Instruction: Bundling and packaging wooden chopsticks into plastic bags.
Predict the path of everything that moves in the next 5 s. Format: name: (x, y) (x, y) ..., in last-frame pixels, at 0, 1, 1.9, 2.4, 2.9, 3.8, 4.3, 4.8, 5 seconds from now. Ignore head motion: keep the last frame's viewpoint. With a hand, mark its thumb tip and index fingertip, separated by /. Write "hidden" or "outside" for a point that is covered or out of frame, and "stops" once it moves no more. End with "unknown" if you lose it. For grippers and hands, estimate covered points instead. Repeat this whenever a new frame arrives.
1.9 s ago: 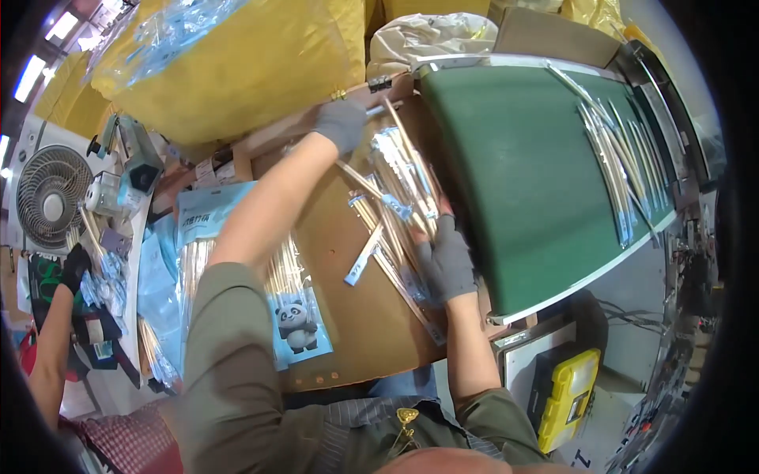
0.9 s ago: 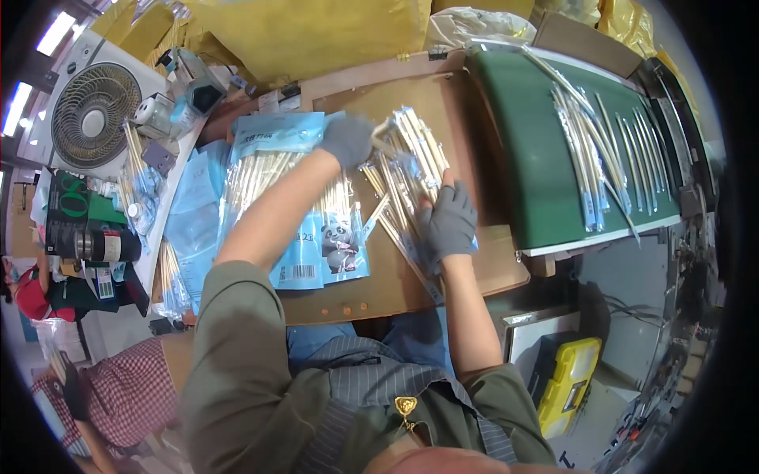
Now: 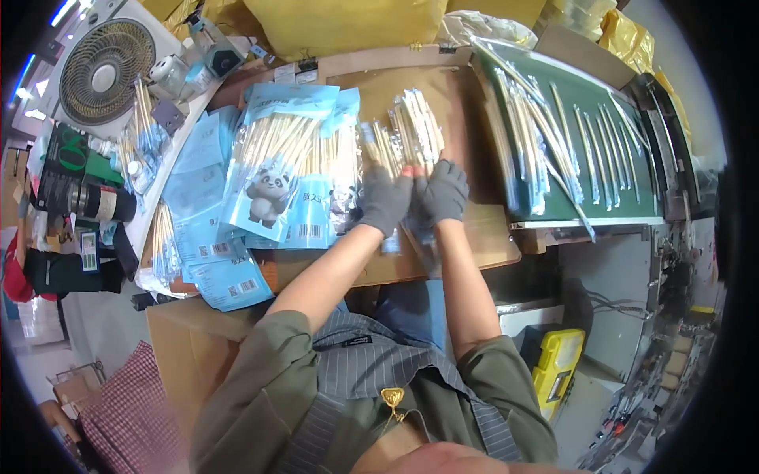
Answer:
bundle of wrapped wooden chopsticks: (406, 148) (401, 146) (380, 309) (339, 349) (332, 352) (375, 354) (377, 328) (419, 384) (400, 360)
blue panda-print plastic bag: (228, 275) (228, 275) (228, 275) (227, 260) (227, 264) (384, 281) (377, 295) (415, 364) (409, 361)
left hand: (410, 172)/(377, 162) (397, 262)/(395, 221) (395, 303)/(413, 282) (206, 249)/(199, 241) (187, 247)/(184, 241) (381, 293)/(368, 283) (364, 371)/(347, 362) (426, 355)/(406, 347) (395, 305)/(377, 306)
right hand: (418, 171)/(446, 153) (398, 255)/(422, 176) (376, 258)/(375, 196) (332, 292)/(333, 294) (319, 297)/(318, 298) (362, 298)/(352, 263) (372, 363)/(375, 336) (426, 367)/(443, 336) (455, 341)/(463, 322)

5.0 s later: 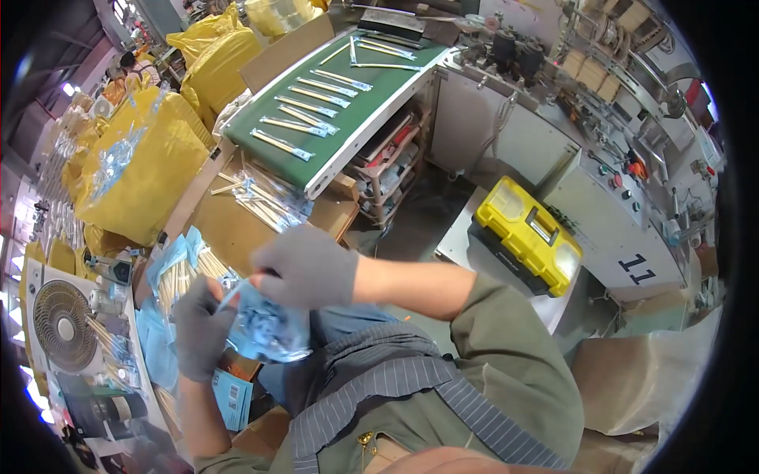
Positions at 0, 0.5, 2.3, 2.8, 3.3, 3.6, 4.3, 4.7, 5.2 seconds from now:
bundle of wrapped wooden chopsticks: (268, 326) (200, 259) (263, 307) (261, 304) (257, 328) (251, 334) (221, 271) (219, 273) (231, 323)
blue panda-print plastic bag: (266, 320) (198, 253) (257, 314) (260, 316) (257, 321) (250, 324) (217, 252) (217, 267) (235, 319)
left hand: (234, 297)/(225, 305) (165, 250)/(158, 262) (211, 298)/(215, 296) (220, 311)/(223, 303) (221, 293)/(223, 288) (211, 273)/(213, 274) (169, 254)/(175, 259) (175, 250)/(185, 247) (175, 331)/(218, 338)
right hand: (261, 281)/(265, 269) (208, 200)/(220, 193) (370, 77)/(388, 35) (340, 100)/(349, 73) (244, 299)/(247, 278) (229, 305)/(226, 275) (230, 178)/(233, 176) (239, 276)/(229, 224) (234, 285)/(233, 280)

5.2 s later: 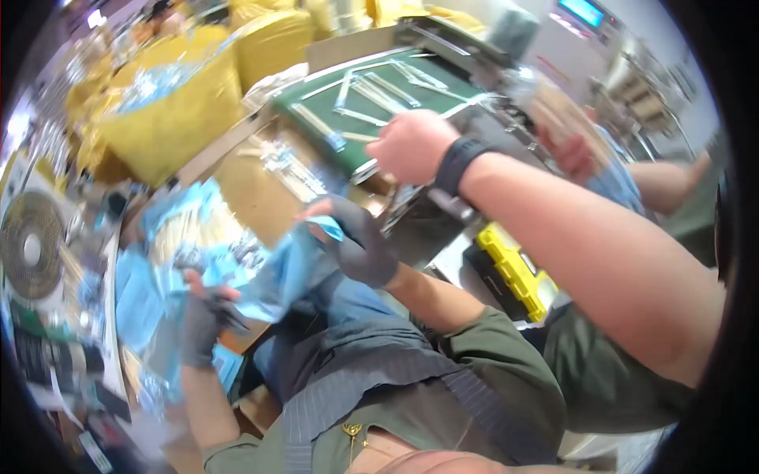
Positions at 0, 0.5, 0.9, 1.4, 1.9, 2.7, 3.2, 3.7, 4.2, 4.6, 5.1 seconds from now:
bundle of wrapped wooden chopsticks: (282, 273) (265, 281) (242, 254) (237, 277) (243, 246) (294, 248) stops
blue panda-print plastic bag: (285, 270) (275, 310) (265, 284) (259, 308) (271, 279) (305, 268) stops
bundle of wrapped wooden chopsticks: (575, 136) (575, 136) (575, 136) (575, 136) (575, 136) (575, 136) (438, 188) (442, 187) (420, 147) (385, 321) (300, 373)
single wrapped chopstick pair: hidden hidden hidden hidden (300, 220) (379, 189) (309, 222) (244, 255) stops
dark smartphone: hidden hidden hidden hidden hidden (381, 257) (417, 270) (458, 285) hidden hidden hidden
left hand: (190, 274)/(233, 296) (229, 326)/(300, 307) (238, 295)/(259, 280) (237, 319)/(251, 304) (263, 283)/(253, 255) (319, 245)/(342, 233) (396, 160)/(423, 153) (408, 165)/(452, 172) (421, 121)/(410, 118) (297, 193)/(314, 159) (253, 321)/(275, 303)
right hand: (309, 230)/(305, 225) (310, 322)/(315, 285) (345, 218)/(369, 181) (275, 192)/(276, 178) (327, 225)/(315, 236) (382, 222)/(384, 224) (310, 219)/(308, 212) (448, 172)/(434, 160) (206, 202)/(195, 452) (488, 230)/(426, 270) (264, 308)/(253, 306)

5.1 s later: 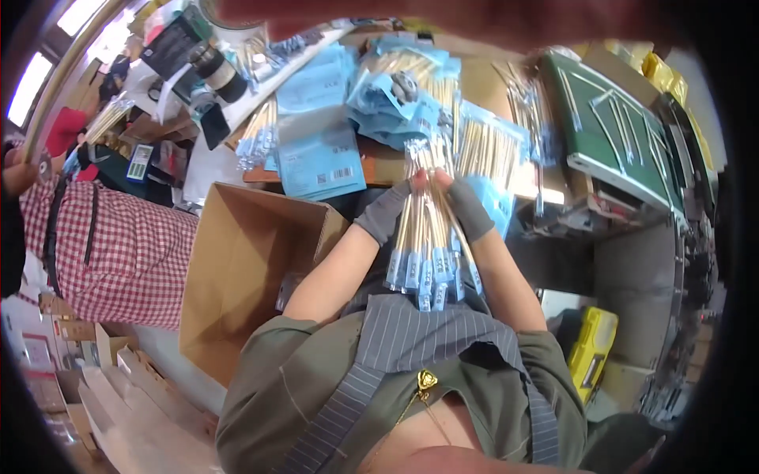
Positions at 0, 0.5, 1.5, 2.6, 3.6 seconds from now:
bundle of wrapped wooden chopsticks: (429, 225) (440, 223) (433, 229) (417, 223) (418, 238)
blue panda-print plastic bag: (318, 152) (318, 152) (321, 165) (341, 146) (339, 105)
left hand: (418, 171)/(442, 181) (439, 205)/(463, 201) (325, 191)/(316, 179) (342, 139)/(339, 133) (428, 143)/(432, 132)
right hand: (436, 172)/(424, 166) (434, 167)/(460, 117) (437, 186)/(432, 174) (399, 177)/(381, 158) (410, 181)/(394, 164)

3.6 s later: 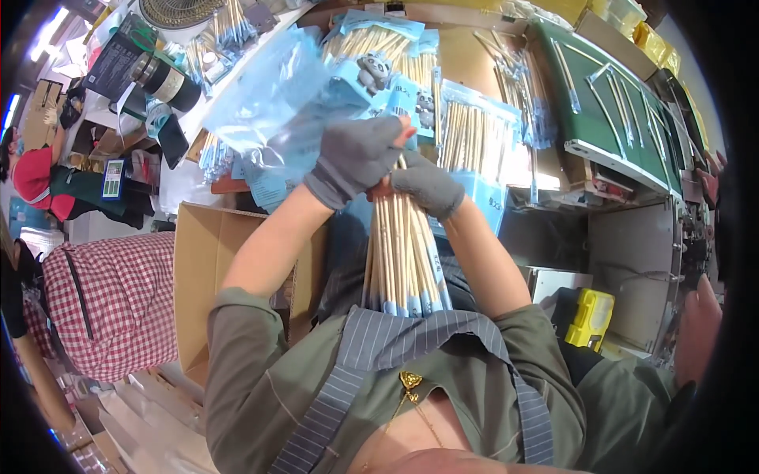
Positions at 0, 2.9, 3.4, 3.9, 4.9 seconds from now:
blue panda-print plastic bag: (474, 164) (474, 164) (474, 164) (474, 164) (493, 158)
bundle of wrapped wooden chopsticks: (401, 243) (277, 294) hidden hidden hidden
blue panda-print plastic bag: (291, 107) (272, 292) hidden hidden hidden
left hand: (404, 137)/(408, 122) (261, 285)/(278, 272) (215, 225)/(219, 219) (322, 210)/(325, 206) (431, 235)/(424, 184)
right hand: (386, 180)/(367, 158) (323, 249)/(307, 225) (612, 177)/(640, 173) (638, 144)/(646, 129) (498, 222)/(510, 219)

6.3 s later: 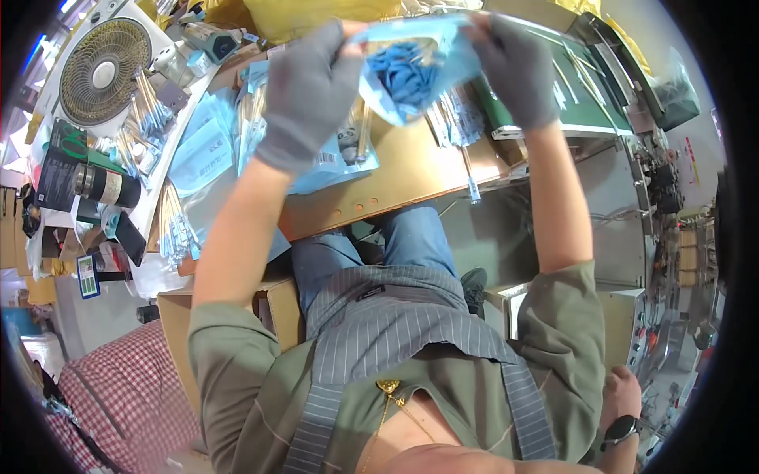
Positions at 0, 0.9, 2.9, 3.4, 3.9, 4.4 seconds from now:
bundle of wrapped wooden chopsticks: (403, 73) (411, 94) (408, 140) stops
blue panda-print plastic bag: (410, 65) (417, 90) (405, 165) stops
loose bunch of wrapped chopsticks: (457, 118) (457, 118) (431, 69) (438, 87) (533, 44) (545, 66)
single wrapped chopstick pair: (363, 133) (393, 157) hidden hidden hidden hidden
left hand: (359, 51)/(362, 39) (395, 150)/(385, 146) (389, 32)/(388, 31) (417, 70)/(423, 82) (510, 9)/(521, 25) (406, 89)/(404, 88)
right hand: (465, 41)/(465, 33) (461, 53)/(443, 41) (435, 107)/(459, 89) (422, 81)/(425, 88) (510, 18)/(526, 25) (578, 67)/(602, 80)

